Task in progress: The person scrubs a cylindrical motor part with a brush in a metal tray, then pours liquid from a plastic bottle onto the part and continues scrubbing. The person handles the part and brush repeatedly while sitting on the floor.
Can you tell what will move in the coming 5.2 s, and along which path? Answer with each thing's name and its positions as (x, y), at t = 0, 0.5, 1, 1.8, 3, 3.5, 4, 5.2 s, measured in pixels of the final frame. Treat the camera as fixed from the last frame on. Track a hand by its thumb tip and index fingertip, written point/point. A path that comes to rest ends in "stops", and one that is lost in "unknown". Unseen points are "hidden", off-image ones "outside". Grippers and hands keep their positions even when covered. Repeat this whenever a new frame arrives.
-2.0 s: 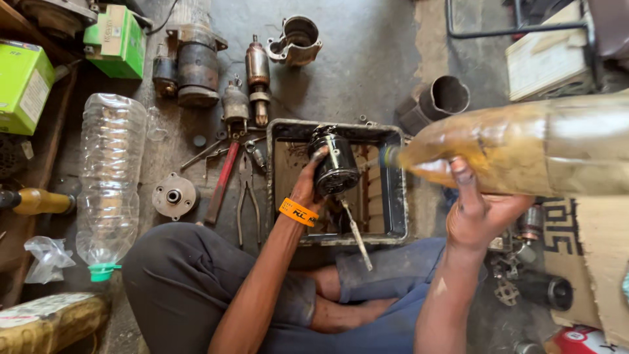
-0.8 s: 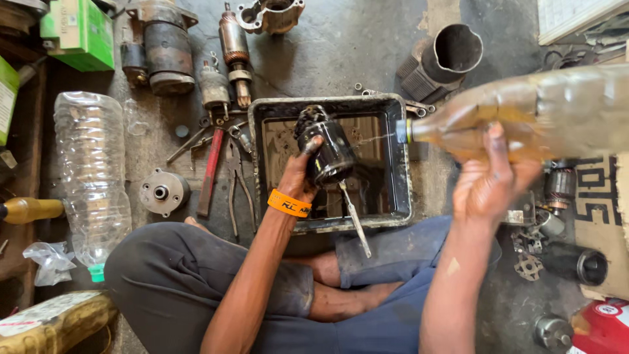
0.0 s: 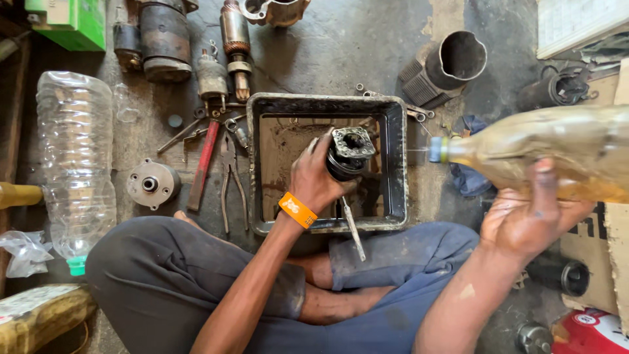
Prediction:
plastic bottle of yellow liquid with blue cap: (550, 153) (534, 166) (541, 163) (543, 162) (551, 161) (544, 132) (541, 148) (546, 161)
left hand: (356, 177)/(331, 129) (352, 184)/(344, 130) (350, 189)/(351, 136) (347, 187)/(353, 138) (347, 186)/(350, 137) (361, 187)/(345, 133) (364, 192)/(346, 135) (365, 192)/(347, 137)
right hand: (541, 164)/(593, 147) (500, 171)/(582, 149) (489, 160)/(575, 149) (490, 163)/(575, 147) (503, 160)/(581, 149) (502, 152)/(522, 132) (528, 160)/(581, 146) (502, 169)/(578, 157)

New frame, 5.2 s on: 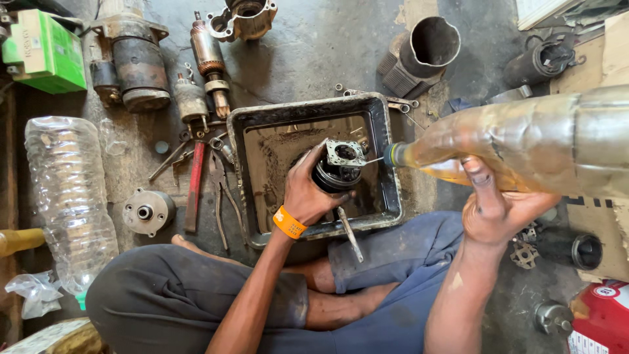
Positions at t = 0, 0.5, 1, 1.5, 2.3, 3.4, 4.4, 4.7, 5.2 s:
black cylindrical motor part: (338, 168) (342, 166) (342, 167) (346, 171) (348, 173) (345, 176) (343, 182) (337, 176) (345, 181)
plastic bottle of yellow liquid with blue cap: (526, 144) (518, 148) (517, 139) (513, 139) (489, 164) (483, 155) (495, 108) (522, 124) (518, 136)
left hand: (352, 193)/(327, 139) (350, 192)/(330, 141) (351, 191)/(330, 142) (354, 197)/(338, 142) (352, 199)/(340, 143) (352, 198)/(338, 145) (355, 185)/(331, 158) (342, 170)/(340, 155) (357, 177)/(337, 153)
right hand: (482, 157)/(560, 135) (471, 163)/(550, 133) (463, 155)/(522, 122) (447, 148)/(515, 124) (417, 162)/(472, 136) (415, 169)/(456, 138) (435, 135)/(454, 114) (475, 147)/(473, 120) (417, 151)/(482, 121)

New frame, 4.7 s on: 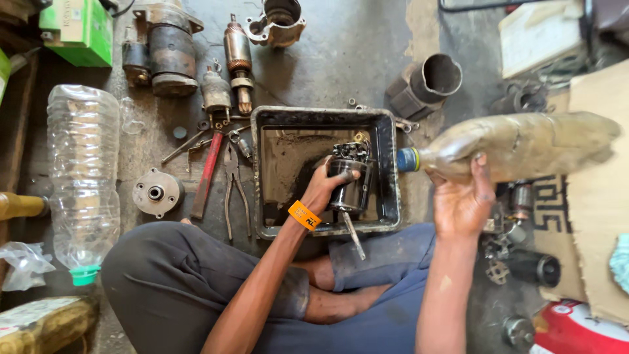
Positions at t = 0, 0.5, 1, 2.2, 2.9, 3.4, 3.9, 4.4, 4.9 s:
black cylindrical motor part: (348, 180) (355, 185) (358, 185) (353, 186) (349, 194) (348, 194) (349, 194) (344, 192) (341, 189)
plastic bottle of yellow liquid with blue cap: (516, 147) (518, 151) (506, 154) (505, 147) (507, 178) (506, 181) (505, 187) (515, 182) (517, 179)
left hand: (356, 174)/(351, 162) (369, 180)/(349, 161) (372, 183)/(339, 152) (355, 172)/(357, 172) (362, 185)/(350, 168) (365, 186)/(340, 158) (365, 188)/(340, 158) (348, 176)/(340, 158) (337, 165)/(343, 162)
right hand: (478, 161)/(476, 141) (433, 157)/(488, 138) (420, 160)/(468, 141) (479, 159)/(475, 138) (432, 172)/(485, 151) (446, 179)/(516, 171) (438, 177)/(498, 168) (468, 177)/(537, 176) (475, 176)/(538, 169)

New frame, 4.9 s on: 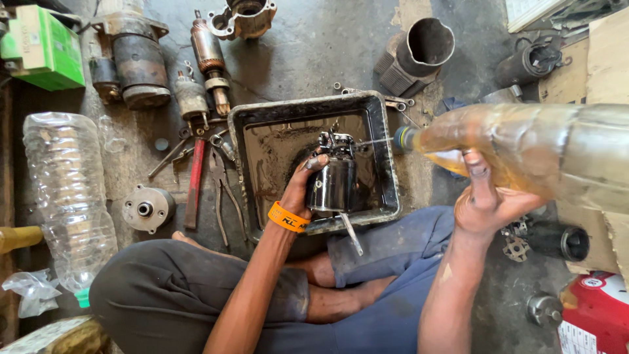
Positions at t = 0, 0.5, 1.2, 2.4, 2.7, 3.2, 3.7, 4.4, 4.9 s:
plastic bottle of yellow liquid with blue cap: (526, 151) (522, 157) (515, 153) (516, 127) (513, 143) (516, 156) (512, 167) (513, 170) (519, 168)
left hand: (324, 156)/(332, 150) (333, 164)/(328, 142) (344, 169)/(334, 146) (342, 176)/(337, 161) (346, 178)/(343, 165) (325, 161)/(332, 160) (326, 161)/(331, 166) (312, 155)/(329, 163) (320, 164)/(335, 165)
right hand: (476, 153)/(552, 136) (475, 157)/(571, 153) (456, 161)/(531, 136) (477, 145)/(523, 120) (448, 157)/(510, 126) (464, 167)/(548, 156) (458, 170)/(531, 150) (450, 171)/(511, 150) (467, 168)/(536, 153)

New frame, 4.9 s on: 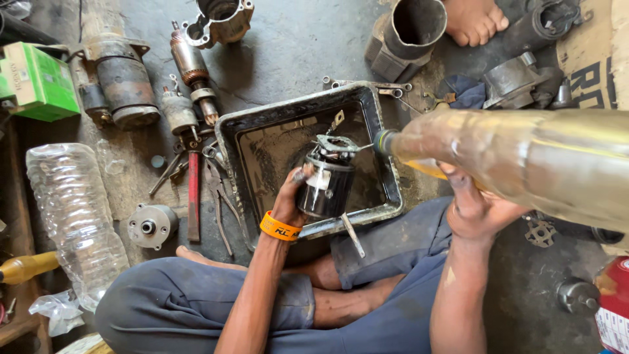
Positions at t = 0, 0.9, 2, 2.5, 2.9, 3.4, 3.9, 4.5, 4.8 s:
black cylindrical motor part: (326, 183) (301, 172) (323, 186) (323, 184) (321, 182) (322, 181) (319, 175) stops
plastic bottle of yellow liquid with blue cap: (516, 159) (489, 190) (476, 235) (451, 232) (435, 239) (443, 248) (471, 253) (475, 250) (482, 258)
left hand: (307, 169)/(324, 167) (288, 165)/(303, 158) (294, 171)/(319, 168) (294, 169)/(317, 166) (294, 169)/(317, 164) (294, 167)/(318, 164) (298, 162)/(319, 157) stops
right hand: (456, 165)/(535, 140) (475, 221)/(471, 185) (379, 212)/(436, 190) (351, 215)/(393, 192) (343, 230)/(401, 205) (351, 237)/(397, 210) (378, 238)/(440, 216) (380, 231)/(428, 210) (387, 239)/(450, 217)

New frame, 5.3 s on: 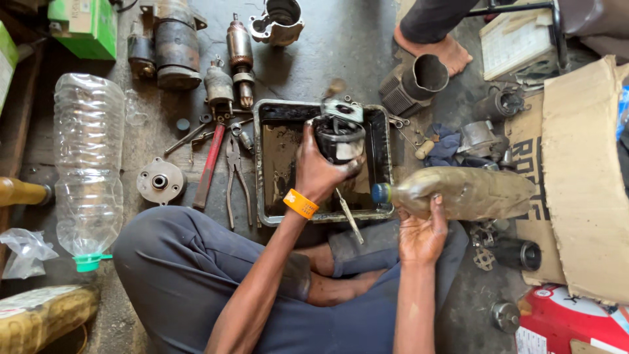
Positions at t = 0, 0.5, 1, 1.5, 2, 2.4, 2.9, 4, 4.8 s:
black cylindrical motor part: (339, 136) (351, 140) (350, 165) (353, 169) (353, 167) (355, 167) (355, 168) (355, 168) (351, 164)
plastic bottle of yellow liquid with blue cap: (462, 193) (483, 200) (533, 198) (493, 202) (490, 192) (503, 185) (505, 177) (502, 188) (506, 209)
left hand: (358, 159)/(327, 127) (360, 168)/(332, 119) (331, 144)/(353, 150) (331, 147)/(361, 155) (331, 147)/(360, 154) (332, 147)/(360, 153) (334, 147)/(361, 154) (340, 148)/(362, 154) (335, 147)/(357, 152)
right hand: (439, 200)/(437, 186) (474, 209)/(467, 193) (463, 195)/(486, 187) (419, 190)/(434, 178) (420, 188)/(453, 170) (422, 178)/(455, 163) (423, 170)/(475, 156) (419, 178)/(473, 163) (425, 201)/(473, 188)

